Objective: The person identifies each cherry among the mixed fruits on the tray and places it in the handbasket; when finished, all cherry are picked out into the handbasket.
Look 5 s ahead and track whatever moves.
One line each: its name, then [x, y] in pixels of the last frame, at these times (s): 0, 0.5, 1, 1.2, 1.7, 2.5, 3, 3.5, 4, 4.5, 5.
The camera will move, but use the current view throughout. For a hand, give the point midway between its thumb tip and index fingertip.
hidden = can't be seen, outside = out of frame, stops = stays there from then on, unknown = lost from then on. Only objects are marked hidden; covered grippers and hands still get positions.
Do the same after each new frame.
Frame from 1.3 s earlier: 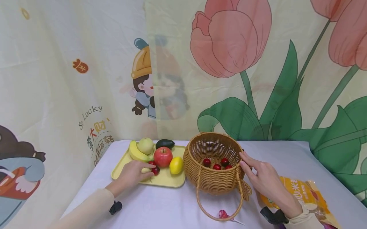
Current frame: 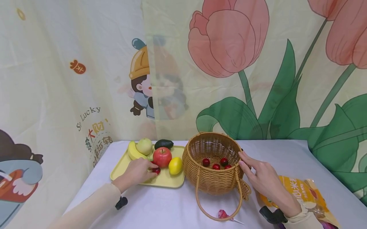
dark red cherry: [157, 171] [157, 172] [156, 172] [155, 169] [154, 151] [197, 134] [222, 148] [221, 155] hidden hidden hidden
left hand: [157, 173] [157, 174] [157, 173] [155, 172] [153, 154] [196, 136] [221, 149] [222, 156] stops

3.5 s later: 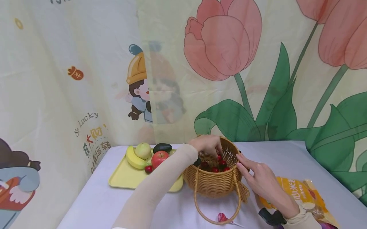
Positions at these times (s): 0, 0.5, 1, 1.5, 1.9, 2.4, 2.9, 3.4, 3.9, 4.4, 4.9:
left hand: [220, 159] [220, 159] [220, 159] [219, 159] [222, 157] [208, 137] [155, 141] [136, 168] [142, 173] [148, 173] [150, 172]

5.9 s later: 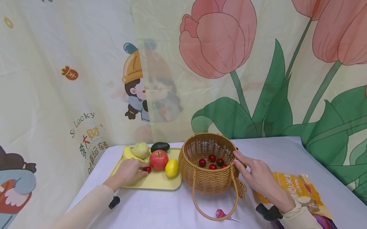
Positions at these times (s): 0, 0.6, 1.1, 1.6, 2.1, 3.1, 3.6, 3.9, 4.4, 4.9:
dark red cherry: [148, 169] [143, 164] [147, 144] [181, 132] [204, 138] [217, 148] [220, 157] [220, 157] [220, 161] [220, 161]
left hand: [148, 172] [143, 166] [146, 146] [181, 134] [204, 141] [218, 150] [220, 157] stops

